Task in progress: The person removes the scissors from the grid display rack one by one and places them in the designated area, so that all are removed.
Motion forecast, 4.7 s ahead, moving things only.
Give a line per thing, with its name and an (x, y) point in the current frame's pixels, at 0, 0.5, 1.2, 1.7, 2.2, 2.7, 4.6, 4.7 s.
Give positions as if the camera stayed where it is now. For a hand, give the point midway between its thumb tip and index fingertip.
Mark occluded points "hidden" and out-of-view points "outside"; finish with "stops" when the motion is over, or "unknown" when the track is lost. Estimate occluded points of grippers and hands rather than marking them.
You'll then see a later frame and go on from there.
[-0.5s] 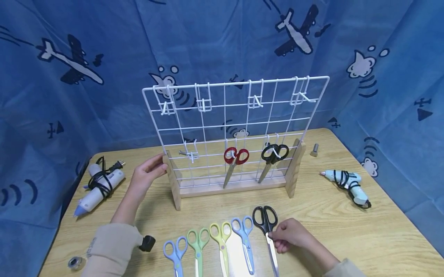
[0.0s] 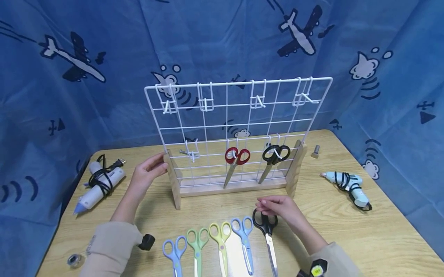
red-handled scissors: (234, 165) (234, 165) (233, 165) (234, 166) (237, 169) (249, 178) (294, 228) (293, 229)
right hand: (259, 198) (243, 172) (232, 168) (233, 169) (236, 172) (248, 181) (290, 227) (289, 228)

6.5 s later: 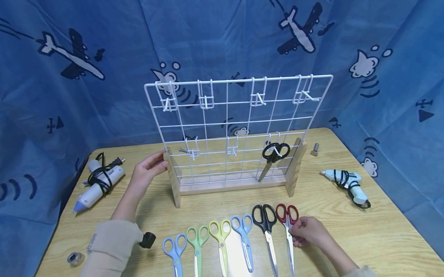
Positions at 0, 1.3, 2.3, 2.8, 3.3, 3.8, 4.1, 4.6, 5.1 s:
black-handled scissors: (270, 162) (270, 162) (270, 164) (275, 166) (289, 178) (309, 193) (320, 207) (323, 225) (320, 231)
right hand: (287, 227) (269, 166) (269, 168) (274, 171) (288, 182) (307, 196) (317, 207) (318, 224) (315, 230)

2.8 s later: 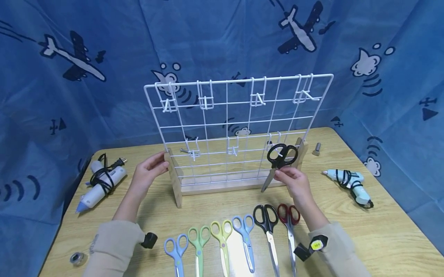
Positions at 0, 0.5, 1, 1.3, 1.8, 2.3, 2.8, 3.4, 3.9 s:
black-handled scissors: (276, 166) (290, 178) (310, 194) (322, 207) (325, 226) (322, 231) (318, 230) stops
right hand: (275, 171) (289, 182) (309, 196) (319, 207) (320, 224) (317, 231) stops

